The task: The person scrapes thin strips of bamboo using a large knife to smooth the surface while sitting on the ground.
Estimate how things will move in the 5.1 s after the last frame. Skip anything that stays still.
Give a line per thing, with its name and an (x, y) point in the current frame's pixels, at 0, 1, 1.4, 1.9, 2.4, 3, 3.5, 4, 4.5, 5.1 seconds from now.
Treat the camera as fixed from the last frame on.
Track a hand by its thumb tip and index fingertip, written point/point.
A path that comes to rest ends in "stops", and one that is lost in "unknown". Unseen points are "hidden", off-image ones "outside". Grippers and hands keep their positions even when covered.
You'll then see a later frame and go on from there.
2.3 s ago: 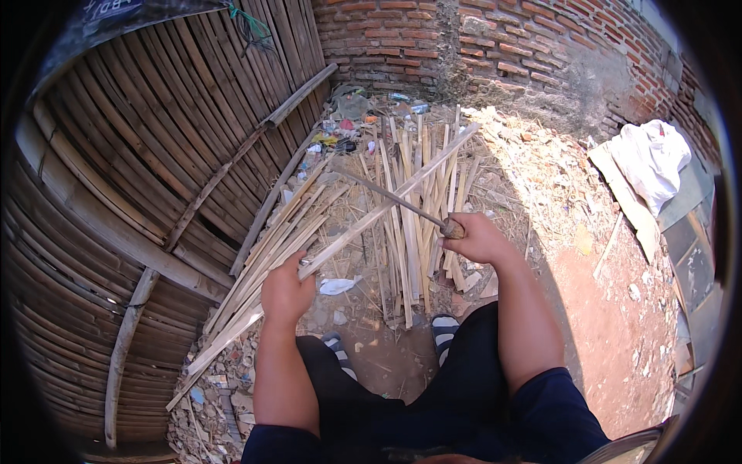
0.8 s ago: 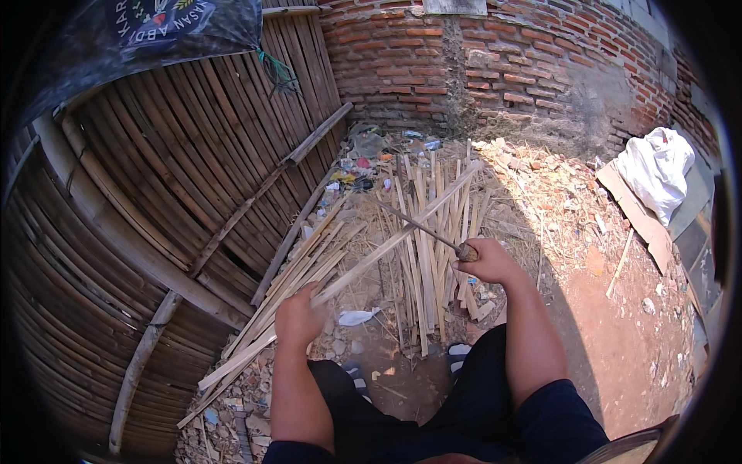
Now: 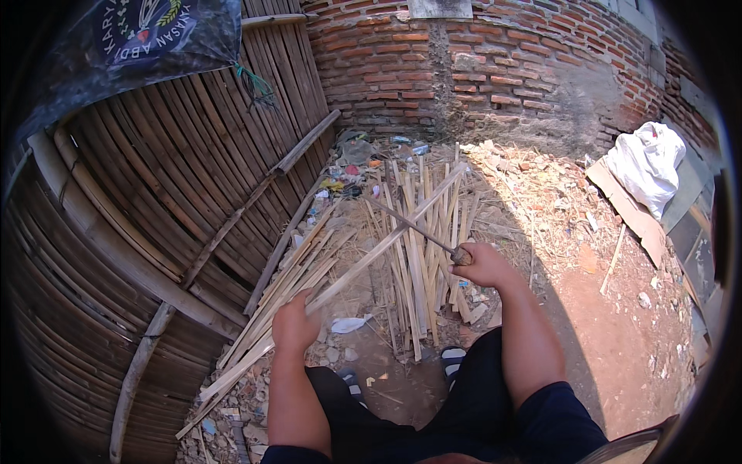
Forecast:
large knife with wooden handle: (417, 229) (415, 232) (376, 289) (391, 261) (425, 238) (421, 231) (417, 215) (419, 228) (428, 219) (412, 231)
long pale bamboo strip: (345, 277) (342, 277) (361, 277) (351, 281) (348, 280) (347, 285) (338, 288) (338, 285) (346, 281) (345, 283)
right hand: (450, 271)/(459, 263) (444, 273)/(454, 264) (426, 303)/(432, 286) (437, 291)/(444, 276) (451, 274)/(459, 265) (453, 275)/(459, 263) (447, 272)/(456, 261) (451, 272)/(458, 261) (454, 268)/(461, 259) (448, 273)/(456, 263)

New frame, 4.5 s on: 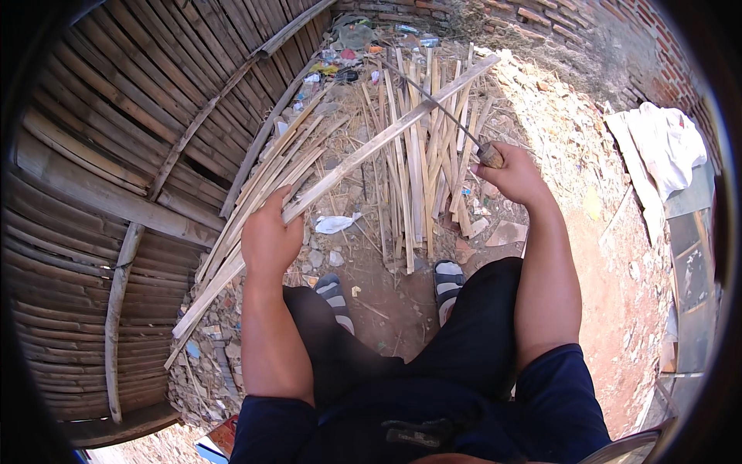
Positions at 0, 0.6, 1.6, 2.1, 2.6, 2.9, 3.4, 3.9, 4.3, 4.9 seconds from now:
large knife with wooden handle: (443, 109) (422, 121) (433, 111) (396, 141) (363, 185) (435, 110) (440, 106) (426, 116) (356, 192) (363, 189)
long pale bamboo strip: (334, 176) (332, 179) (332, 176) (331, 176) (353, 169) (337, 178) (341, 181) (340, 179) (352, 179) (356, 176)
left hand: (296, 215)/(287, 188) (298, 215)/(288, 189) (301, 214)/(288, 190) (303, 213)/(291, 191) (307, 215)/(296, 192) (305, 215)/(294, 190) (308, 217)/(298, 191) (305, 217)/(294, 188) (312, 217)/(302, 190) (314, 217)/(301, 191)
right hand: (469, 174)/(478, 165) (462, 179)/(471, 169) (463, 172)/(472, 163) (452, 187)/(460, 175) (434, 204)/(444, 191) (468, 169)/(477, 159) (463, 168)/(472, 161) (454, 173)/(463, 165) (426, 212)/(439, 196) (434, 209)/(443, 193)

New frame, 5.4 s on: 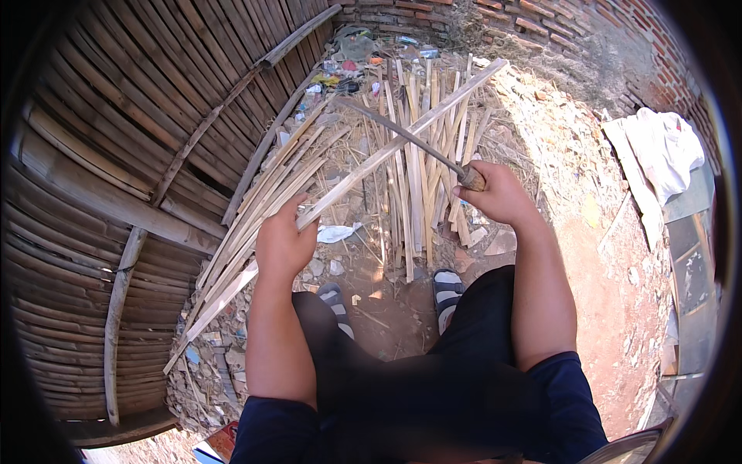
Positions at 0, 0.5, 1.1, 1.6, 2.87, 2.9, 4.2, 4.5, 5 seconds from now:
large knife with wooden handle: (412, 138) (452, 109) (439, 116) (368, 196) (372, 184) (387, 167) (437, 122) (391, 165) (439, 123)
right hand: (456, 194)/(465, 182) (478, 176)/(488, 168) (467, 180)/(477, 173) (435, 213)/(446, 201) (436, 210)/(447, 196) (444, 201)/(454, 189) (463, 180)/(472, 171) (444, 206)/(453, 193) (466, 183)/(475, 173)

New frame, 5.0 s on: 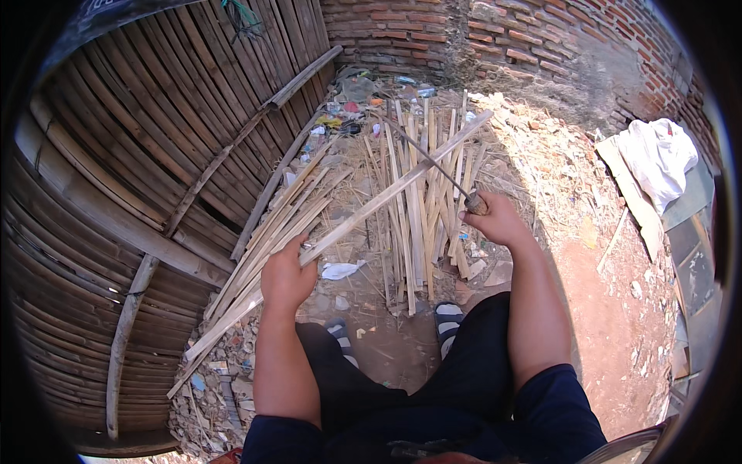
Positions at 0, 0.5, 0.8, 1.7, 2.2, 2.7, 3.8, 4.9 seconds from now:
large knife with wooden handle: (435, 164) (456, 150) (380, 226) (429, 163) (370, 234) (378, 229) (436, 159) (421, 168)
right hand: (461, 219)/(470, 208) (467, 206)/(477, 201) (436, 251)/(443, 236) (456, 219)/(465, 210) (430, 250)/(438, 233) (431, 252)/(442, 236) (462, 217)/(471, 207) (455, 220)/(463, 212)

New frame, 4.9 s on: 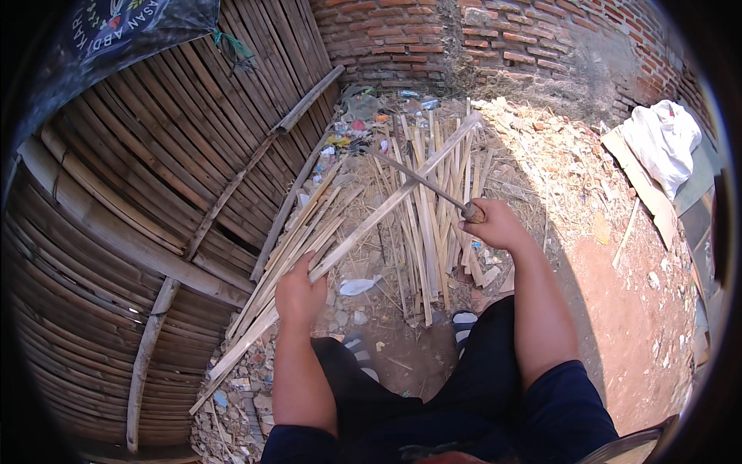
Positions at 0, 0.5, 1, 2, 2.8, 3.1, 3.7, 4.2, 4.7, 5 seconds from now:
large knife with wooden handle: (423, 182) (373, 258) (386, 234) (419, 184) (367, 257) (416, 181) (416, 190) (427, 176) (413, 195) (390, 229)
long pale bamboo strip: (350, 241) (371, 243) (375, 225) (343, 233) (356, 243) (353, 243) (355, 245) (354, 245) (353, 244) (359, 246)
right hand: (460, 230)/(468, 221) (432, 270)/(437, 254) (434, 261)/(434, 240) (461, 231)/(471, 221) (432, 264)/(437, 248) (455, 232)/(465, 222) (456, 236)/(466, 226) (459, 227)/(469, 219) (453, 239)/(462, 229) (441, 256)/(451, 243)

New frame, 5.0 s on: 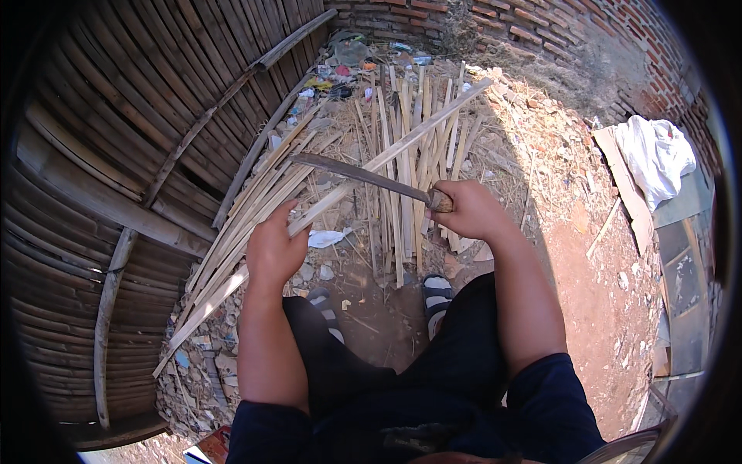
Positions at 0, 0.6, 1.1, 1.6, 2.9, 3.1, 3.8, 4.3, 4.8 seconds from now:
large knife with wooden handle: (373, 179) (392, 154) (438, 114) (403, 140) (400, 138) (386, 155) (359, 191) (394, 148) (434, 120)
right hand: (428, 216)/(439, 203) (442, 205)/(452, 193) (462, 184)/(472, 177) (445, 192)/(455, 182) (439, 196)/(449, 186) (433, 205)/(447, 195) (418, 221)/(430, 206) (438, 201)/(450, 191) (458, 184)/(470, 178)

